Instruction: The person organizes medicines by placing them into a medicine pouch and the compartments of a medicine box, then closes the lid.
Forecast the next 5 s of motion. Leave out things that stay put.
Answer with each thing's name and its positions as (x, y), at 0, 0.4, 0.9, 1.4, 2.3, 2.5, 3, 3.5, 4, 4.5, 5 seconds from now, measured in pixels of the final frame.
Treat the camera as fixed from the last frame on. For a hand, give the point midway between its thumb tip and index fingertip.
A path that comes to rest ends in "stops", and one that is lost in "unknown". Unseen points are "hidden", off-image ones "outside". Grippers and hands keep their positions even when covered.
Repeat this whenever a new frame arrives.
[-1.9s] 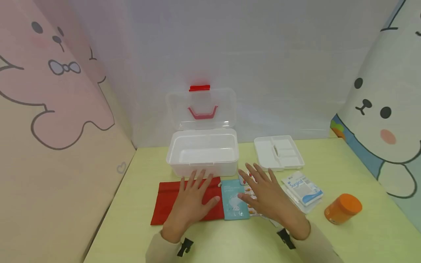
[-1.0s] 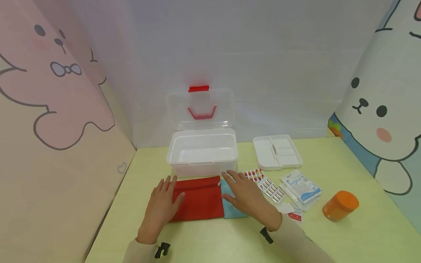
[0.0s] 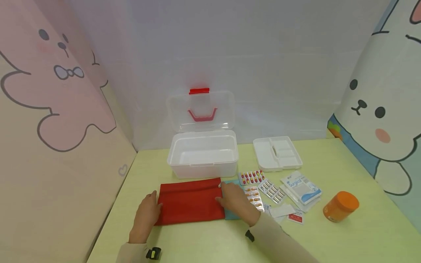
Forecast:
red zippered pouch: (190, 201) (191, 201) (190, 202) (190, 203) (193, 191) (196, 189) (204, 180) (217, 174) (235, 167) (248, 162) (254, 160)
left hand: (157, 198) (159, 198) (159, 197) (161, 198) (158, 188) (160, 186) (169, 180) (182, 174) (197, 162) (208, 158) (213, 159)
right hand: (219, 196) (219, 197) (219, 195) (219, 196) (225, 182) (228, 178) (238, 167) (254, 163) (275, 159) (289, 154) (294, 149)

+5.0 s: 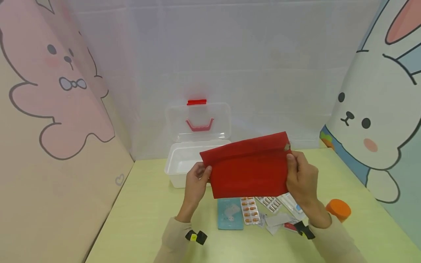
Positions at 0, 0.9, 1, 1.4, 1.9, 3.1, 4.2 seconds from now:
red zippered pouch: (249, 167) (256, 163) (254, 164) (249, 167) (246, 170) (251, 169) (258, 163)
left hand: (211, 166) (235, 169) (240, 169) (255, 166) (259, 165) (253, 164) (233, 160)
right hand: (286, 156) (270, 158) (269, 159) (264, 163) (261, 165) (270, 167) (290, 158)

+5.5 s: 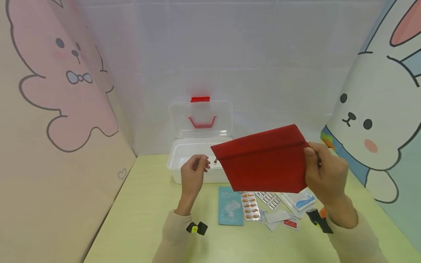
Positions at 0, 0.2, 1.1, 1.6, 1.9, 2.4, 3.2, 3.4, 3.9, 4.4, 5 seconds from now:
red zippered pouch: (264, 161) (264, 161) (258, 187) (255, 195) (253, 192) (246, 170) (234, 164) (234, 165) (234, 173) (233, 172) (233, 169)
left hand: (206, 159) (201, 156) (234, 181) (239, 189) (239, 186) (235, 174) (234, 171) (233, 171) (236, 173) (219, 166) (207, 165)
right hand: (304, 150) (303, 149) (274, 158) (267, 163) (268, 159) (262, 157) (236, 168) (237, 166) (235, 170) (243, 168) (251, 169)

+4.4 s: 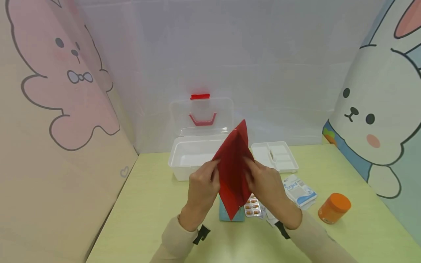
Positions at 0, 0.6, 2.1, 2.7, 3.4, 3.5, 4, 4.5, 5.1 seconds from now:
red zippered pouch: (233, 169) (232, 166) (221, 178) (216, 183) (199, 185) stops
blister pack of orange capsules: (252, 204) (252, 204) (252, 204) (252, 204) (252, 204) (252, 204) (252, 202) (252, 201) (254, 196)
left hand: (218, 164) (207, 163) (200, 168) (197, 169) (181, 172) stops
right hand: (243, 166) (251, 167) (234, 175) (235, 170) (240, 182) (243, 184) (248, 198) (250, 197) (255, 188)

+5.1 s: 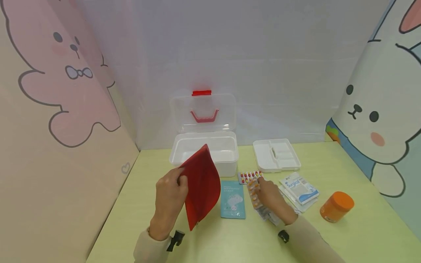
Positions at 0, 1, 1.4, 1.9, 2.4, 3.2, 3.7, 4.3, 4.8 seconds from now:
red zippered pouch: (201, 186) (213, 179) (222, 175) (228, 175) (234, 172) (235, 175) (228, 176) (219, 176) (213, 176)
blister pack of orange capsules: (257, 194) (263, 163) (249, 164) (235, 168) (235, 172) (231, 182) (228, 189) (220, 191) (214, 191)
left hand: (183, 172) (195, 166) (205, 162) (215, 160) (220, 161) (217, 163) (210, 163) (200, 162) (195, 163)
right hand: (256, 186) (267, 159) (255, 155) (237, 158) (238, 162) (234, 174) (239, 165) (263, 164) (267, 175)

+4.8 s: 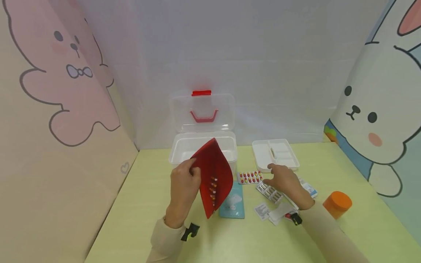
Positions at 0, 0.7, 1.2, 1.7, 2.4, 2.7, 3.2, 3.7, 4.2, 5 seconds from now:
red zippered pouch: (213, 176) (212, 179) (212, 179) (213, 179) (214, 179) (214, 180) (214, 180) (219, 176) (226, 175) (233, 174)
blister pack of orange capsules: (214, 191) (212, 192) (212, 191) (213, 191) (215, 193) (214, 193) (215, 193) (220, 190) (227, 188) hidden
silver blister pack of pale capsules: (270, 192) (269, 191) (270, 190) (270, 190) (271, 191) (271, 188) (271, 173) (267, 162) (252, 163) (236, 174)
left hand: (195, 163) (194, 165) (193, 166) (195, 165) (196, 165) (195, 165) (197, 164) (202, 162) (209, 160) (219, 161)
right hand: (266, 175) (265, 186) (266, 190) (266, 190) (268, 186) (269, 180) (269, 162) (266, 149) (250, 149) (233, 163)

